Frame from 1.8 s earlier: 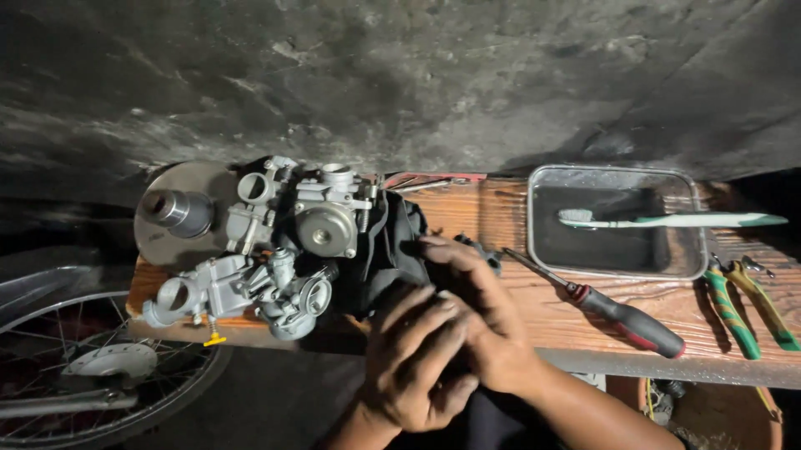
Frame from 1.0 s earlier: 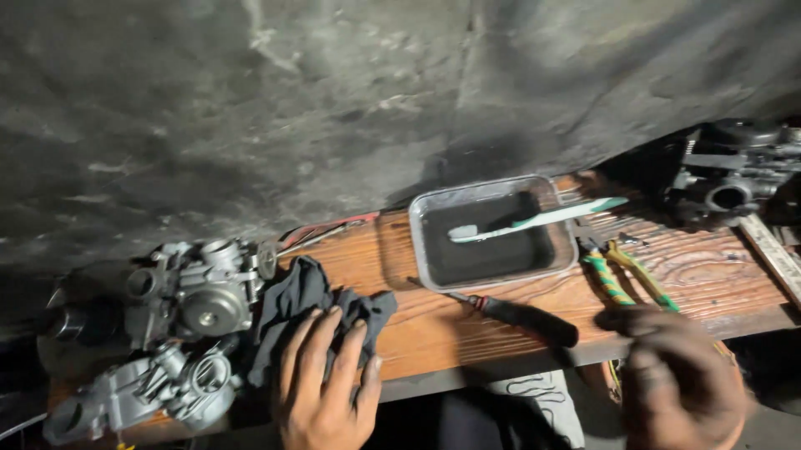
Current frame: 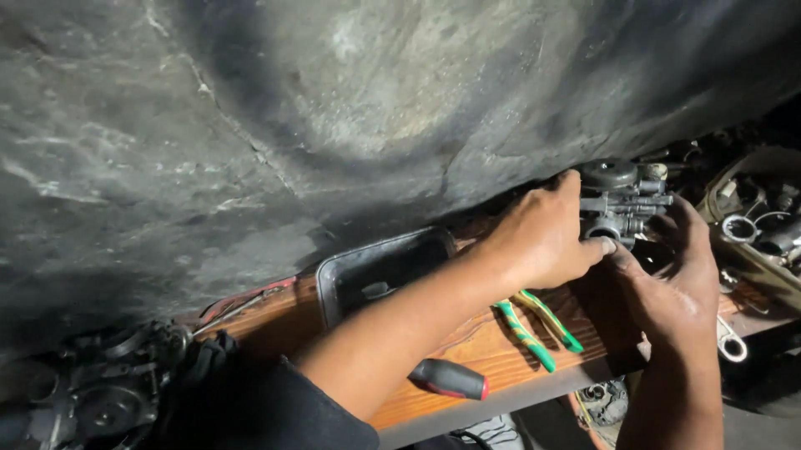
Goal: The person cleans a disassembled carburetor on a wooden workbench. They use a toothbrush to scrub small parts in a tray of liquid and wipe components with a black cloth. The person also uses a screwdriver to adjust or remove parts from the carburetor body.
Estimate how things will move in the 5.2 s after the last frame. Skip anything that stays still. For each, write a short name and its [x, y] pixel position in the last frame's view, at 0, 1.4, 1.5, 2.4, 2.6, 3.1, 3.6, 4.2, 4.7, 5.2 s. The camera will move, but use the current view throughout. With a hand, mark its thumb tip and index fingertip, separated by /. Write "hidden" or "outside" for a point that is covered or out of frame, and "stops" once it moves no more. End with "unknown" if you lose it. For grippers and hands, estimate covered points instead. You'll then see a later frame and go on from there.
dark grimy carburetor with round cap: [616, 204] [299, 447] [297, 441] [284, 423] [286, 411] [310, 406] [332, 411] [340, 409] stops
small black choke part with cream connector: hidden [280, 448] [281, 440] outside [290, 437] outside outside outside [339, 446] [341, 446]
left hand: [610, 249]/[574, 209] outside outside outside/[209, 427] outside/[214, 407] outside/[257, 376] outside/[262, 400] outside/[275, 396] stops
right hand: [612, 246]/[676, 195] outside/[351, 427] outside/[342, 426] outside outside/[372, 436] outside/[332, 425] outside/[357, 407] outside/[363, 413] outside/[371, 402] outside/[375, 404]

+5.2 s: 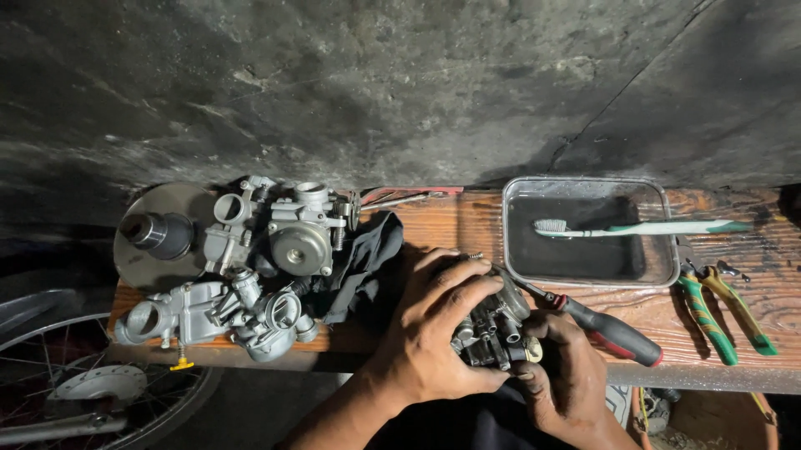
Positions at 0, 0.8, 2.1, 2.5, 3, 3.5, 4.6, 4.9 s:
small black choke part with cream connector: [523, 351] [526, 354] [519, 345] [517, 346] [519, 351] [521, 347] [587, 243] [553, 239]
left hand: [516, 360]/[498, 285] [497, 363]/[501, 281] [507, 369]/[492, 270] [484, 355]/[500, 274] [484, 351]/[495, 273] [484, 347]/[490, 273] stops
right hand: [527, 369]/[535, 328] [527, 371]/[529, 334] [499, 373]/[537, 321] [500, 360]/[527, 328] [501, 367]/[525, 328] [503, 363]/[523, 327] [569, 265]/[598, 224] [535, 266]/[563, 225]

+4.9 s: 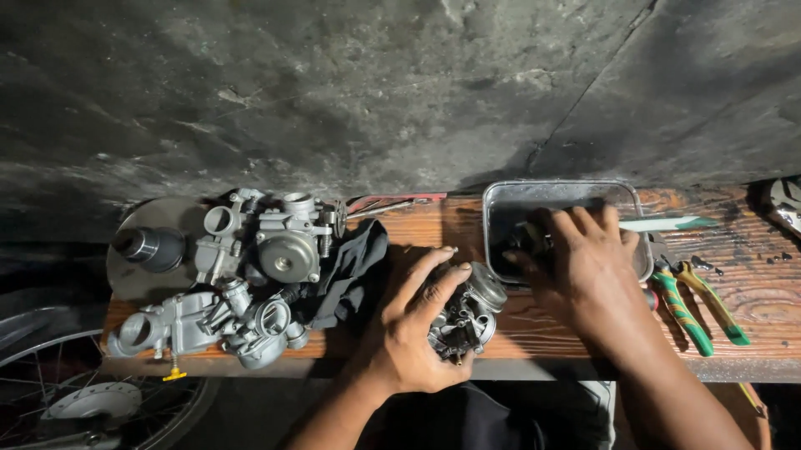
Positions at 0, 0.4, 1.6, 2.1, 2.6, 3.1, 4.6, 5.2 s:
dark grimy carburetor with round cap: [463, 312] [461, 310] [462, 321] [458, 317] [468, 332] [460, 320] [459, 314] [459, 311]
small black choke part with cream connector: [531, 239] [515, 214] stops
red and black screwdriver: [558, 306] [558, 306] [558, 306] [579, 316] [577, 316] [649, 345] [634, 341] [622, 326]
left hand: [468, 341]/[465, 267] [469, 343]/[462, 268] [490, 393]/[449, 261] [489, 368]/[442, 254] [481, 382]/[472, 298] [459, 335]/[476, 318] [496, 326]/[484, 292] [500, 320]/[485, 289]
right hand: [516, 266]/[541, 226] [554, 231]/[570, 190] [587, 273]/[635, 286] [610, 314]/[645, 287] [589, 328]/[633, 285] [671, 352]/[729, 325] [694, 331]/[715, 292] [733, 302]/[715, 300]

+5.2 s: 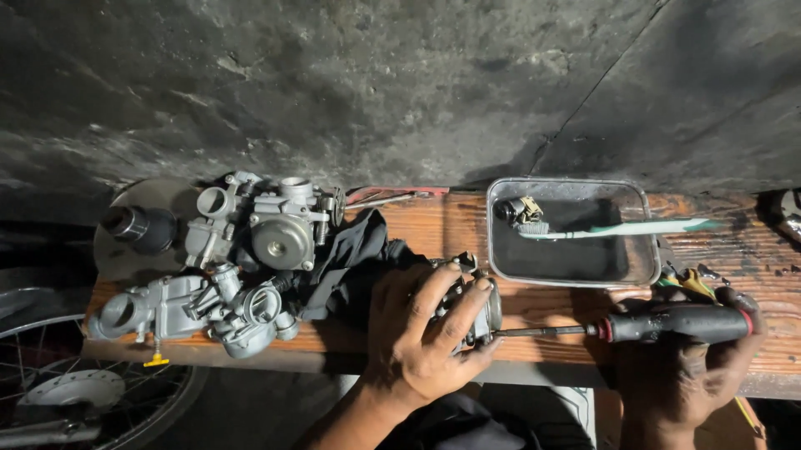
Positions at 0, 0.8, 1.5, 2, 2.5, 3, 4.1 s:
right hand: [741, 314]/[722, 311] [687, 325]/[724, 305] [753, 330]/[691, 309] [716, 330]/[692, 316] [727, 352]/[709, 314] [735, 350]/[719, 321] [714, 333]/[711, 321]

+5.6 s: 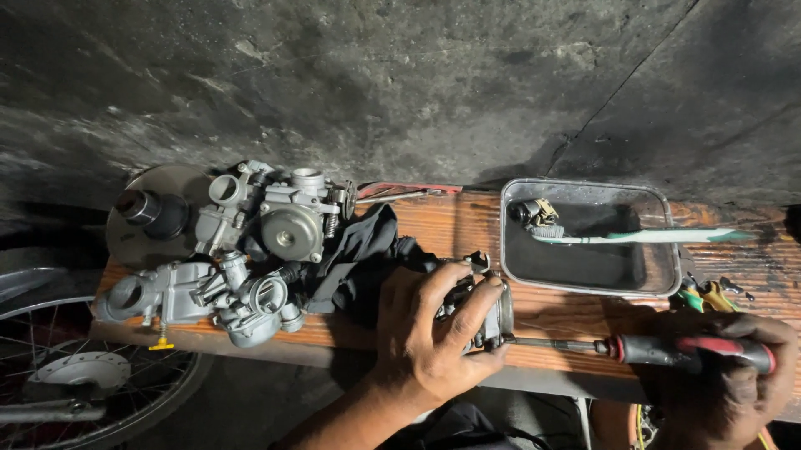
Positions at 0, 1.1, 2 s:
right hand: [741, 363]/[734, 331] [723, 372]/[749, 331] [731, 356]/[736, 324]

